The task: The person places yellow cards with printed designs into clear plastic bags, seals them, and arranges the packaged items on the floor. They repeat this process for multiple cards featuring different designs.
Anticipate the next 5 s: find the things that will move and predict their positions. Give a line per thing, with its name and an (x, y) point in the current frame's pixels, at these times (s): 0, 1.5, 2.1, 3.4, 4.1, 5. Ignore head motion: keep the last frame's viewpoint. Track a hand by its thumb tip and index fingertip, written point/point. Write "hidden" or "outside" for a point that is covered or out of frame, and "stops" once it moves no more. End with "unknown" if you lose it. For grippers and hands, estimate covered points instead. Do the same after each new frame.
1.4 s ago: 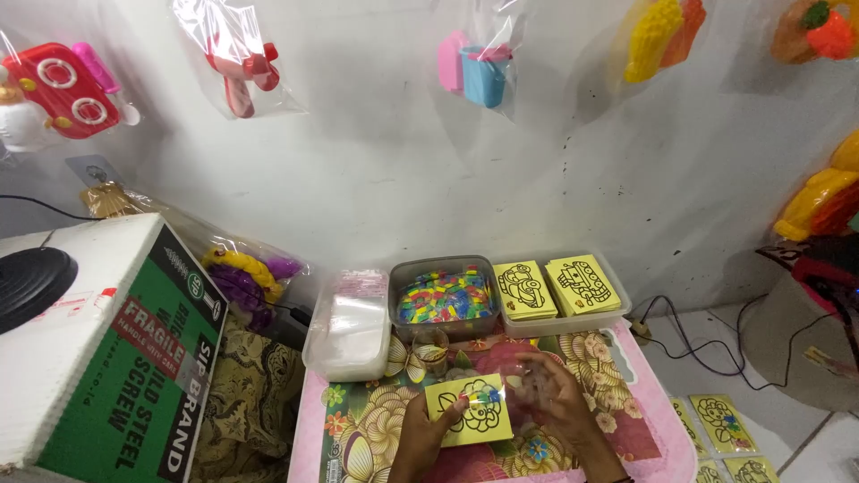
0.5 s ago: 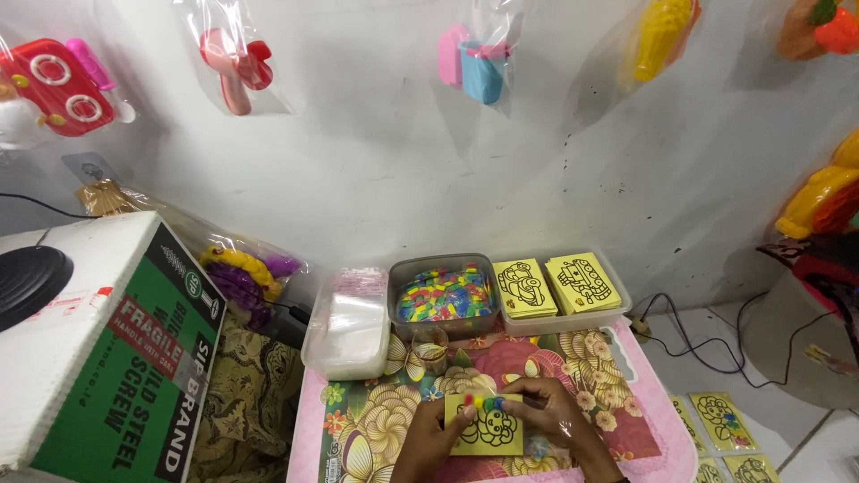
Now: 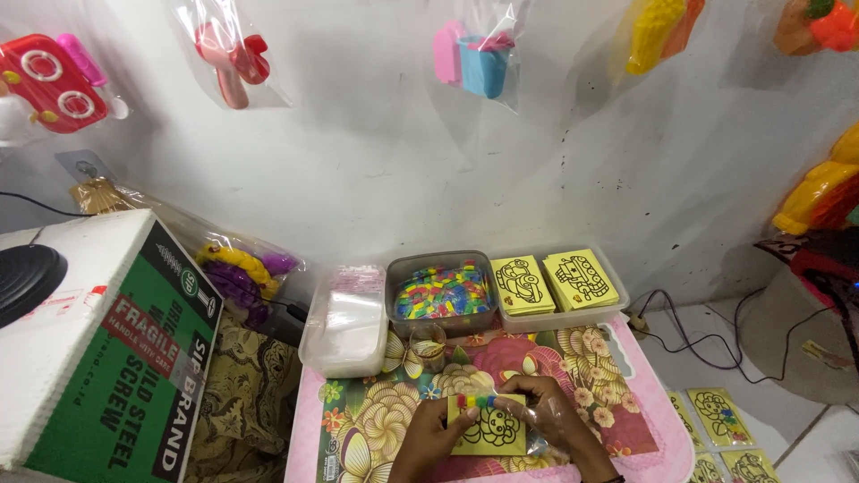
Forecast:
yellow card with flower character: (487, 425) (473, 408) (472, 406) stops
clear plastic bag: (505, 425) (484, 406) (489, 404) stops
strip of colored sand packets: (476, 401) (455, 385) stops
thin wooden stick: hidden hidden (471, 335) (521, 383) hidden hidden
left hand: (478, 409)/(464, 428) (457, 390)/(461, 402) (458, 391)/(457, 409) (452, 384)/(458, 391) (459, 388)/(458, 403) (469, 400)/(466, 392)
right hand: (494, 401)/(497, 404) (456, 349)/(438, 338) (493, 335)/(493, 330) (532, 387)/(532, 381) (490, 405)/(487, 397) (495, 398)/(494, 403)

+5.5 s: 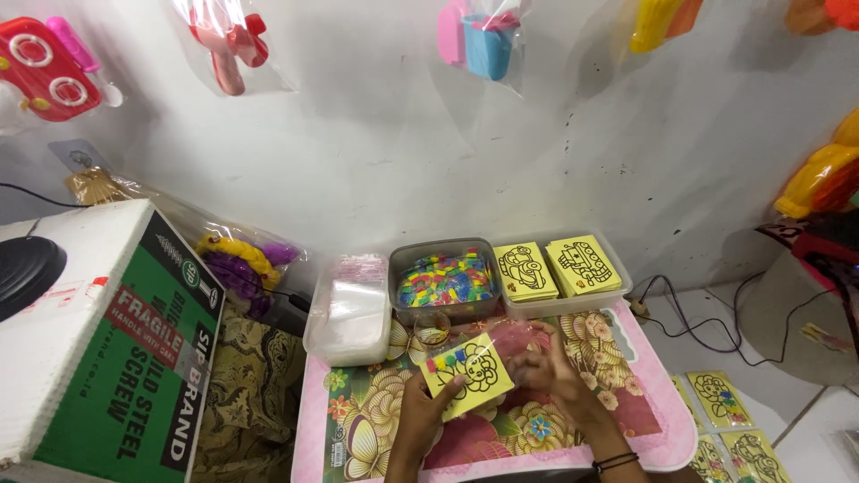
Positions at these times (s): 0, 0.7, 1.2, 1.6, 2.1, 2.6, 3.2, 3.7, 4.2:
yellow card with flower character: (467, 377) (502, 406) (499, 409) (499, 408) (501, 408) (510, 400) (501, 397) (504, 396) (507, 402)
clear plastic bag: (485, 369) (498, 391) (496, 394) (498, 400) (501, 404) stops
strip of colored sand packets: (448, 360) (503, 417) (499, 424) (499, 423) (503, 422) (510, 415) (501, 411) (507, 408) (508, 415)
right hand: (521, 373)/(536, 319) (516, 371)/(533, 326) (516, 372)/(508, 357) (514, 373)/(514, 370) (516, 371)/(513, 367) (521, 363)/(523, 344) (515, 370)/(517, 342) (512, 373)/(515, 347) (502, 381)/(510, 349)

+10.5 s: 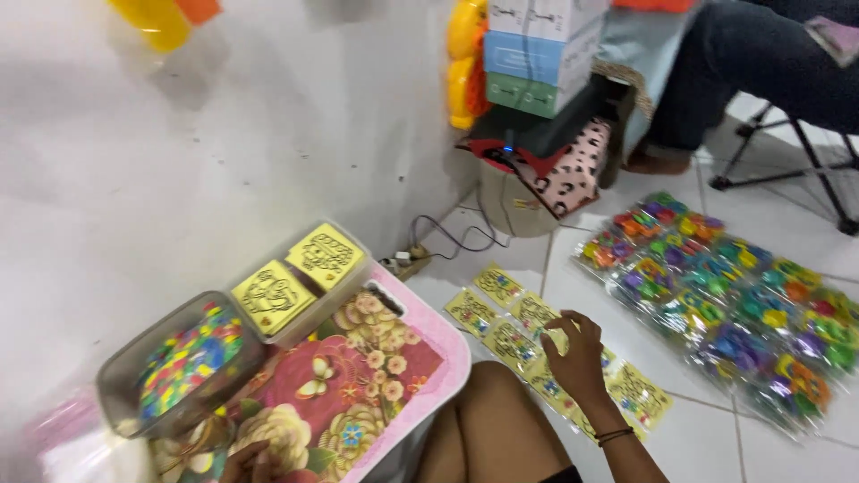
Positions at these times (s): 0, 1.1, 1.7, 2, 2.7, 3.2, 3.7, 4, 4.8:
clear plastic bag: hidden hidden hidden hidden (61, 475) (189, 431) (285, 394) (274, 390) (280, 394)
left hand: (263, 451)/(266, 441) (250, 455)/(254, 453) outside/(70, 466) outside/(102, 479) outside/(42, 470) (199, 448)/(184, 413) (305, 451)/(315, 434) (268, 454)/(263, 451) (270, 443)/(265, 423)
right hand: (544, 338)/(544, 329) (278, 399)/(280, 385) (290, 394)/(294, 382) (295, 392)/(301, 379) (293, 390)/(298, 382) (285, 389)/(289, 386) (279, 370)/(268, 354) (288, 364)/(282, 330) (294, 358)/(291, 329)

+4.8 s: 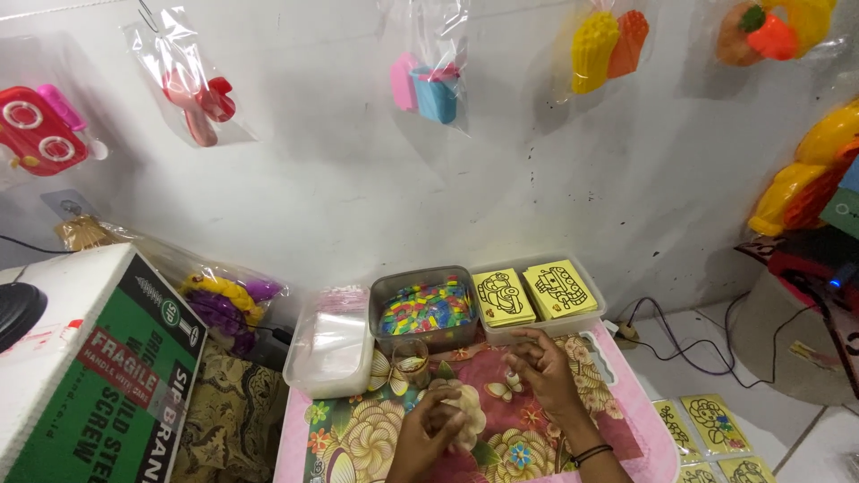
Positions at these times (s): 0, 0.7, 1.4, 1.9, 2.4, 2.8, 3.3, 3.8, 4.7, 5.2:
clear plastic bag: (483, 381) (476, 387) (476, 401) (479, 396) (481, 398) (475, 397) (479, 399) (473, 397) stops
yellow card with tank drawing: (560, 287) (560, 287) (560, 287) (560, 287) (560, 287) (560, 287) (555, 288) (559, 331) (542, 376) (541, 385)
left hand: (464, 414)/(461, 396) (445, 397)/(442, 422) (448, 404)/(442, 429) (452, 410)/(457, 414) (446, 406)/(451, 421) (443, 407)/(447, 418) (445, 406)/(443, 424) (441, 405)/(440, 423) (441, 403)/(444, 417) (442, 406)/(440, 423)
right hand: (506, 360)/(511, 335) (506, 364)/(503, 368) (508, 372)/(494, 383) (503, 379)/(481, 364) (539, 347)/(511, 356) (552, 321)/(544, 314) (548, 302)/(557, 288) (582, 322)/(570, 321) (550, 368)/(566, 341) (549, 374)/(563, 344)

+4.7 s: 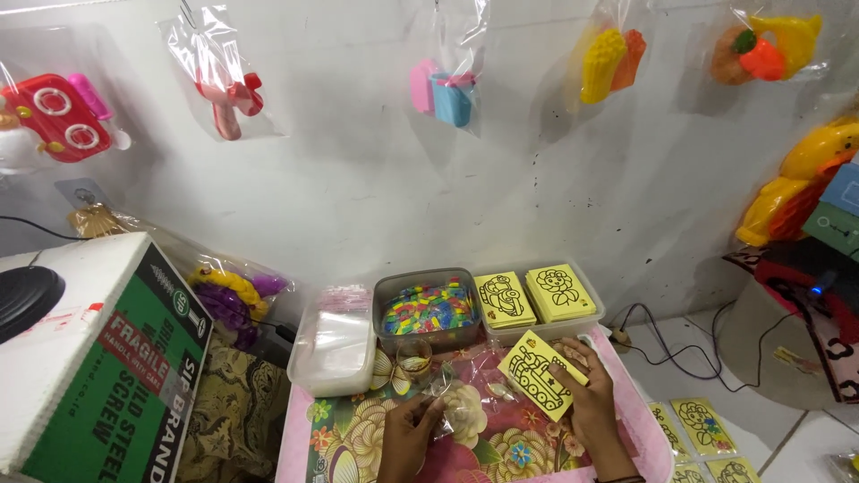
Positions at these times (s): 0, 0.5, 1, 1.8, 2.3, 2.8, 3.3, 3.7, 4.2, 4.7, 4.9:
clear plastic bag: (472, 392) (471, 396) (471, 396) (478, 404) (482, 409) (483, 408) (491, 401) stops
yellow card with tank drawing: (542, 374) (541, 384) (544, 385) (538, 393) (529, 401) (513, 401) (493, 400) (486, 403) (482, 403) stops
left hand: (443, 400)/(446, 414) (445, 402)/(443, 420) (443, 402)/(436, 424) (450, 406)/(450, 419) (457, 413)/(458, 422) stops
right hand: (549, 367)/(564, 342) (548, 373)/(561, 345) (549, 371)/(557, 348) (542, 375)/(543, 362) (523, 392)/(530, 364) (526, 389)/(535, 391) (527, 391)/(527, 367) (524, 395)/(521, 383) (522, 397)/(519, 381) (523, 402)/(523, 372) (519, 406)/(513, 379)

